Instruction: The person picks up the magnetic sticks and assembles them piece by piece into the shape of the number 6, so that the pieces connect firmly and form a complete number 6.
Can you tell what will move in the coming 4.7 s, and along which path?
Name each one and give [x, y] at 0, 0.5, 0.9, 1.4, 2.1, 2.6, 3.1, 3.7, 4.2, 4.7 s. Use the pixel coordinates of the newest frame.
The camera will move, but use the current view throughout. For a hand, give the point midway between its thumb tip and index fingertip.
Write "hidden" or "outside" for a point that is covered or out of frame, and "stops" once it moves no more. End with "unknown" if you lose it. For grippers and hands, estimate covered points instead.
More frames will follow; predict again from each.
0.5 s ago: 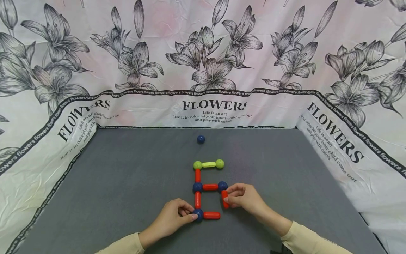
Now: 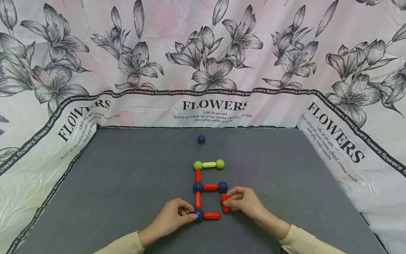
left hand: [199, 214] [200, 199] [216, 182] [227, 185] [226, 185] [226, 185] [226, 184] [217, 189] [210, 212] [211, 216]
right hand: [227, 199] [227, 199] [227, 199] [227, 198] [227, 197] [226, 197] [227, 197] [235, 184] [227, 157] [210, 135]

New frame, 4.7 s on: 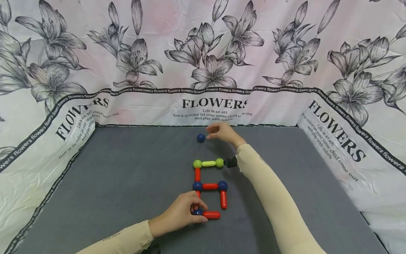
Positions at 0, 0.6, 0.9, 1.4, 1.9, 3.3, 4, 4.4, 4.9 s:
dark blue magnetic ball: [200, 138] [201, 137] [201, 137] [202, 135] [210, 150] [226, 208] [226, 212] stops
left hand: [211, 215] [210, 216] [210, 216] [211, 215] [212, 215] [213, 213] [213, 214] [213, 213] [223, 192]
right hand: [210, 134] [202, 136] [202, 136] [204, 134] [213, 149] [229, 206] [230, 210] stops

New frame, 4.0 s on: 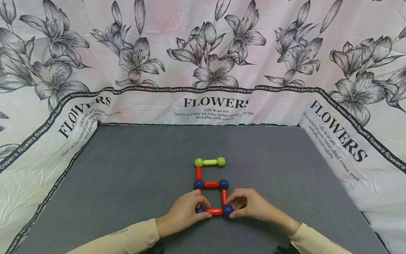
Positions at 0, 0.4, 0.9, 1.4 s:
left hand: [214, 212] [214, 211] [224, 191] [229, 195]

